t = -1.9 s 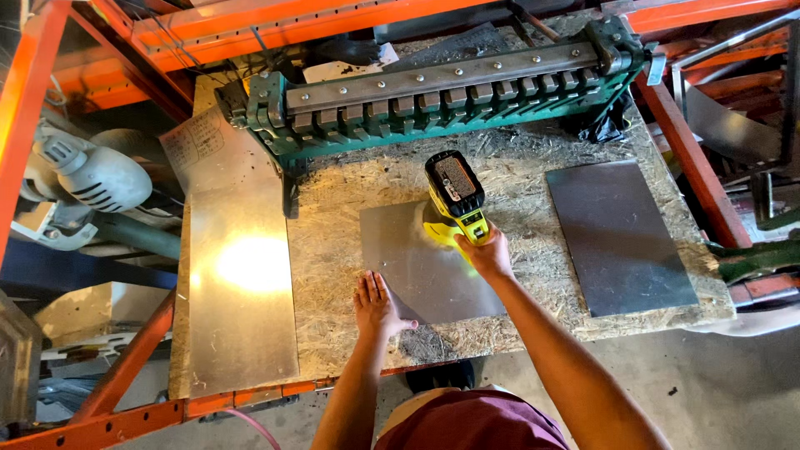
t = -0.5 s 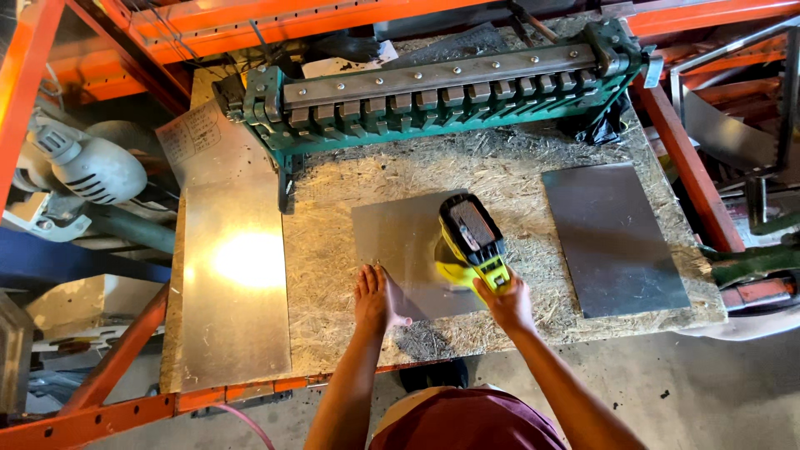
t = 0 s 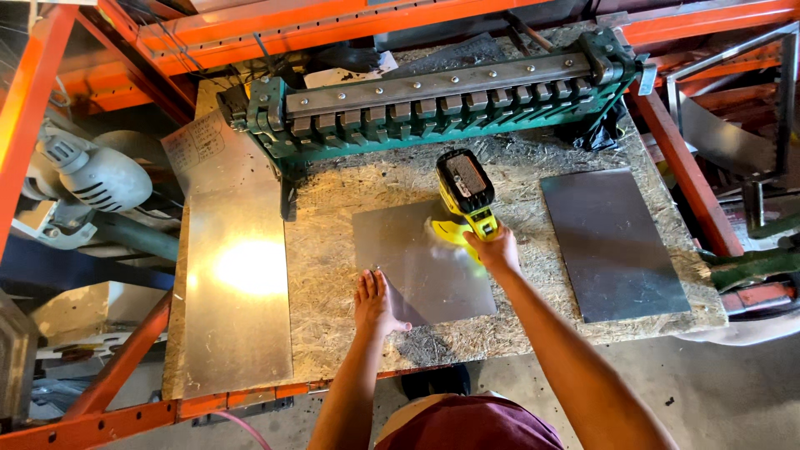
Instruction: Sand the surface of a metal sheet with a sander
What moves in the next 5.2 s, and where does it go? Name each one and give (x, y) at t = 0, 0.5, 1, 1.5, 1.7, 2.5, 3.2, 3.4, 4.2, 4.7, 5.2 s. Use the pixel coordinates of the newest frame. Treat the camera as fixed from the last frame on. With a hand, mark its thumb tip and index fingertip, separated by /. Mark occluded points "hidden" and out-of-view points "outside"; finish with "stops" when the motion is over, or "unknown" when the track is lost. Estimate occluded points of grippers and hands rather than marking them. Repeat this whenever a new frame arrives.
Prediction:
yellow and black cordless sander: (465, 200) (459, 224) (491, 270) (486, 287) (472, 275) (429, 218) (474, 264) (484, 280) (458, 240) (454, 202) (467, 232)
left hand: (411, 333)/(377, 273) (410, 331)/(377, 272) (386, 311)/(380, 271) (409, 334)/(375, 272) (409, 334)/(376, 272) (411, 333)/(377, 274) (393, 322)/(377, 273) (409, 336)/(375, 273) (378, 314)/(380, 274) (409, 335)/(376, 276) (400, 334)/(377, 276)
right hand: (461, 236)/(479, 235) (457, 262)/(472, 258) (490, 316)/(507, 311) (491, 328)/(500, 321) (480, 315)/(492, 316) (434, 252)/(450, 248) (474, 308)/(487, 303) (487, 323)/(497, 316) (459, 278)/(476, 279) (452, 240)/(468, 237) (463, 272)/(478, 267)

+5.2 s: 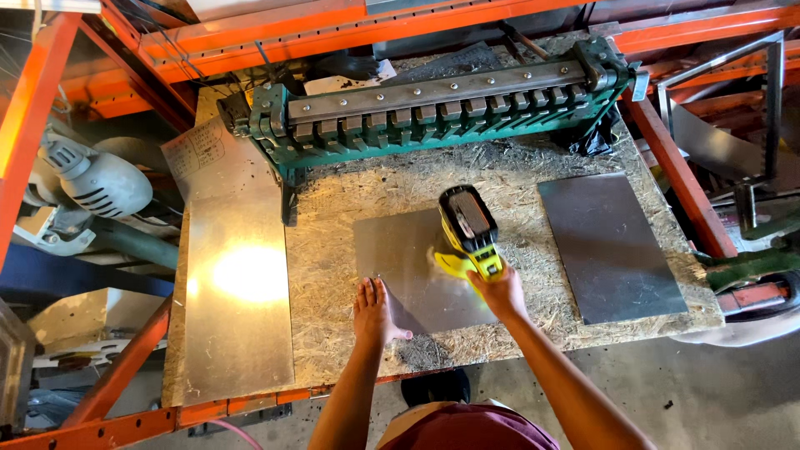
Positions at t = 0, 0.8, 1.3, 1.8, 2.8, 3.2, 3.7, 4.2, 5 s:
yellow and black cordless sander: (468, 236) (483, 295) (466, 239) (458, 200) (507, 285) (498, 281) (454, 235) (434, 212) (471, 268)
left hand: (403, 339)/(378, 281) (410, 340)/(375, 279) (393, 325)/(379, 278) (410, 337)/(376, 277) (410, 337)/(377, 275) (407, 338)/(376, 274) (407, 336)/(378, 276) (411, 336)/(378, 277) (391, 319)/(384, 274)
right hand: (465, 276)/(479, 271) (489, 336)/(497, 333) (464, 277)/(480, 275) (455, 236)/(471, 231) (504, 330)/(518, 324) (497, 325)/(505, 319) (458, 271)/(473, 270) (439, 248)/(453, 243) (470, 312)/(482, 306)

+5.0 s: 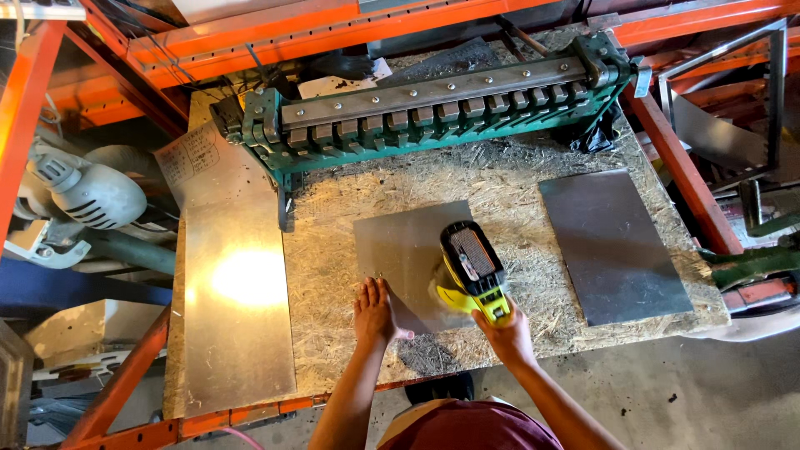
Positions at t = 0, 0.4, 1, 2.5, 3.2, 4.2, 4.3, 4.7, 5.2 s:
yellow and black cordless sander: (471, 271) (482, 292) (468, 244) (419, 208) (387, 213) (368, 211) (371, 211) (401, 205) (443, 197)
left hand: (392, 325)/(384, 279) (413, 340)/(379, 279) (397, 330)/(382, 280) (411, 338)/(381, 280) stops
right hand: (471, 316)/(483, 310) (487, 334)/(497, 330) (465, 286)/(478, 284) (419, 246)/(431, 238) (393, 251)/(404, 241) (378, 247)/(389, 237) (379, 246)/(391, 237) (406, 240)/(418, 233) (444, 232)/(458, 226)

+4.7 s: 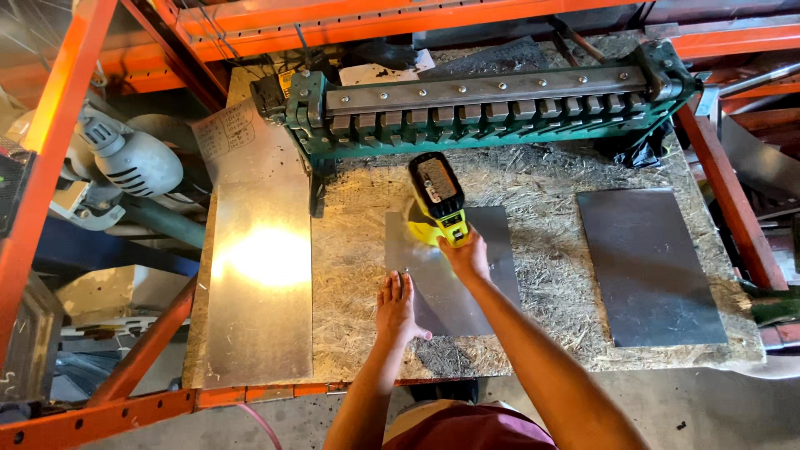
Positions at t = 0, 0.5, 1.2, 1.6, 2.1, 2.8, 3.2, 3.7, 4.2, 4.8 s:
yellow and black cordless sander: (436, 202) (480, 199) (509, 207) (520, 227) (523, 253) (513, 311) (493, 287) (490, 227) (476, 217) (493, 258)
left hand: (431, 340)/(406, 275) (433, 340)/(406, 276) (433, 340)/(406, 277) (432, 339)/(406, 276) (424, 337)/(408, 276) (429, 339)/(405, 273) (414, 333)/(409, 275) (433, 338)/(406, 276) (434, 339)/(406, 276) (418, 331)/(410, 276)
right hand: (438, 239)/(450, 233) (477, 234)/(491, 230) (499, 243)/(515, 240) (508, 266)/(522, 261) (509, 296)/(524, 296) (511, 354)/(522, 354) (493, 329)/(507, 330) (485, 267)/(500, 264) (468, 258)/(482, 254) (487, 303)/(500, 294)

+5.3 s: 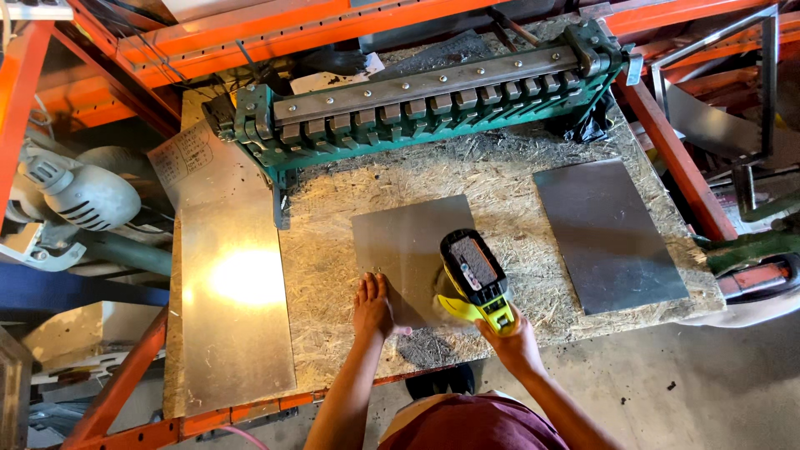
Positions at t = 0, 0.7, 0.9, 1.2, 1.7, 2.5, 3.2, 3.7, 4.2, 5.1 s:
yellow and black cordless sander: (472, 280) (444, 269) (442, 250) (430, 227) (427, 213) (471, 267) (461, 238) (467, 198) (455, 204) (495, 272)
left hand: (411, 335)/(377, 273) (386, 320)/(382, 271) (395, 323)/(382, 273) (413, 335)/(378, 274) (413, 333)/(379, 274) (391, 325)/(383, 273) (412, 334)/(379, 275) (411, 332)/(377, 274) (411, 331)/(378, 273) (388, 321)/(381, 272)
right hand: (476, 324)/(484, 313) (451, 310)/(462, 305) (444, 295)/(457, 289) (436, 267)/(450, 261) (431, 251)/(444, 246) (470, 313)/(484, 306) (463, 281)/(479, 279) (463, 239)/(479, 232) (455, 242)/(468, 234) (489, 319)/(504, 316)

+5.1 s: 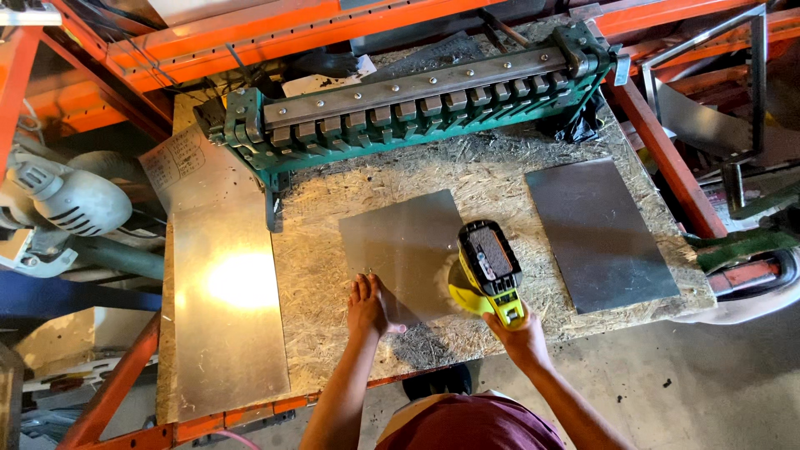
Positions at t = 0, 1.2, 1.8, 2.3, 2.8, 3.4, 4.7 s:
yellow and black cordless sander: (488, 273) (454, 209) (434, 206) (441, 241) (466, 282) (416, 251) (389, 224)
left hand: (381, 323)/(374, 274) (404, 331)/(370, 275) (404, 333)/(372, 275) (389, 326)/(374, 275) (401, 334)/(371, 273) (398, 335)/(372, 281) (402, 340)/(375, 285)
right hand: (482, 320)/(497, 316) (448, 252)/(462, 243) (430, 247)/(444, 238) (437, 285)/(448, 271) (465, 325)/(473, 318) (426, 293)/(438, 287) (405, 259)/(413, 249)

